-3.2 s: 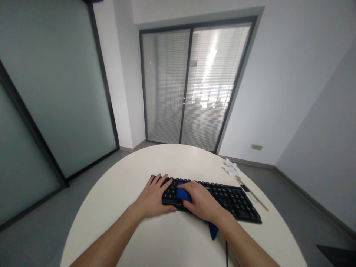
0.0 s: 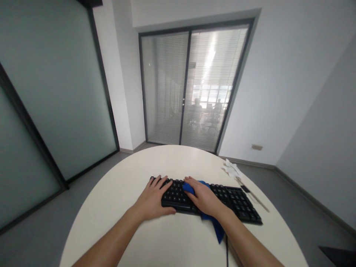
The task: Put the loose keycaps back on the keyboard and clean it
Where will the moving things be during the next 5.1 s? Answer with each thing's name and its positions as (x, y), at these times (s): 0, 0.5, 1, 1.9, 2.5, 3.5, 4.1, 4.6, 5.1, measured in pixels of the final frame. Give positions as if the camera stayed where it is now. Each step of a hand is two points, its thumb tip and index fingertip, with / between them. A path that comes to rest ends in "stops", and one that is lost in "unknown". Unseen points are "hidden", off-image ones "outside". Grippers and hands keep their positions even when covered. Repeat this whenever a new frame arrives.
blue cleaning cloth: (192, 192) (189, 199) (209, 212) (183, 198) (181, 191) (182, 193) (194, 188) (191, 193) (188, 203)
right hand: (187, 192)/(182, 181) (190, 209)/(174, 194) (190, 187)/(190, 176) (180, 203)/(172, 194) (179, 200)/(174, 186) (182, 202)/(174, 189) (194, 193)/(186, 180) (195, 199)/(183, 184) (190, 212)/(177, 197)

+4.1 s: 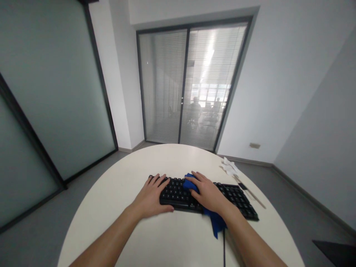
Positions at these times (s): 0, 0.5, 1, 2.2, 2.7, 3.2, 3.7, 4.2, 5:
blue cleaning cloth: (192, 186) (190, 191) (186, 201) (181, 204) (194, 201) (209, 212) (207, 215) (212, 215) (192, 189)
right hand: (193, 191)/(185, 178) (194, 197)/(182, 183) (188, 209)/(176, 195) (184, 212)/(171, 200) (196, 205)/(182, 196) (194, 190)/(185, 179) (188, 193)/(179, 182) (198, 190)/(190, 181) (191, 193)/(181, 180)

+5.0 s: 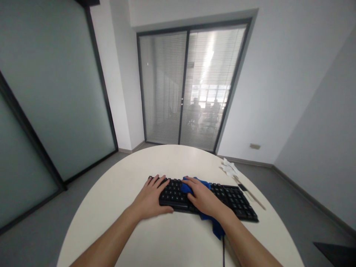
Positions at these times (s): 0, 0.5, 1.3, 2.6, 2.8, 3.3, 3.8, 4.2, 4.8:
blue cleaning cloth: (191, 190) (210, 214) (207, 214) (190, 203) (186, 192) (186, 200) (195, 203) (191, 202) (190, 200)
black keyboard: (202, 198) (202, 198) (202, 198) (194, 193) stops
right hand: (191, 194)/(181, 181) (195, 186)/(191, 177) (191, 190)/(184, 180) (191, 210)/(180, 203) (189, 199)/(179, 188) (188, 210)/(177, 196) (196, 211)/(186, 200) (190, 209)/(183, 199) (189, 206)/(182, 196)

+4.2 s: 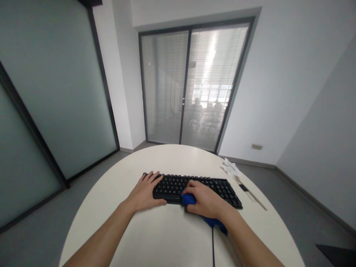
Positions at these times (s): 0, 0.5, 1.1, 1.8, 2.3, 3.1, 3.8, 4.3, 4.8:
blue cleaning cloth: (190, 200) (189, 199) (189, 197) (187, 194) (186, 196) (184, 195) (210, 215) (209, 216) (204, 210)
right hand: (189, 207)/(182, 197) (188, 205)/(181, 194) (188, 202)/(182, 192) (187, 200)/(180, 189) (185, 200)/(180, 190) (182, 199)/(177, 190) (193, 196)/(186, 188) (191, 199)/(184, 192) (188, 186)/(187, 176)

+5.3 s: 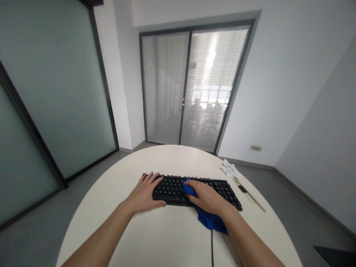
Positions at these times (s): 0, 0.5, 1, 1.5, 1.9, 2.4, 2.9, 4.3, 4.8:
blue cleaning cloth: (206, 216) (198, 210) (199, 211) (192, 213) (201, 212) (210, 205) (210, 211) (186, 205) (208, 213)
black keyboard: (191, 192) (192, 192) (195, 195) (200, 199) (199, 199) (191, 195) hidden (193, 195) (186, 189)
left hand: (164, 205)/(164, 178) (164, 206)/(164, 179) (166, 208)/(166, 181) (170, 210)/(168, 182) (167, 218)/(168, 183) (164, 211)/(164, 181) unknown
right hand: (190, 196)/(183, 184) (184, 188)/(182, 175) (185, 190)/(179, 178) (179, 192)/(173, 183) (192, 191)/(182, 183) (203, 189)/(195, 179) (202, 196)/(193, 187) (185, 212)/(174, 202) (201, 204)/(190, 197)

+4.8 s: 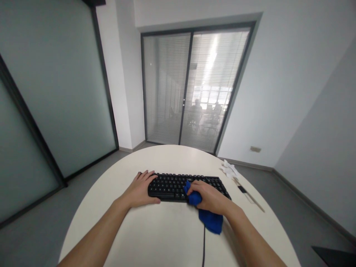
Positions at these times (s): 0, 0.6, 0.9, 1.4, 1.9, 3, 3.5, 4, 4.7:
blue cleaning cloth: (206, 213) (184, 202) (207, 213) (204, 207) (205, 207) (210, 215) (192, 193) (177, 199) (177, 198)
right hand: (199, 204)/(188, 197) (189, 206)/(173, 199) (200, 204)/(187, 196) (193, 183)/(191, 173) (193, 185)/(188, 178) (201, 200)/(195, 191) (181, 192)/(178, 181) (172, 206)/(168, 195) (183, 204)/(171, 199)

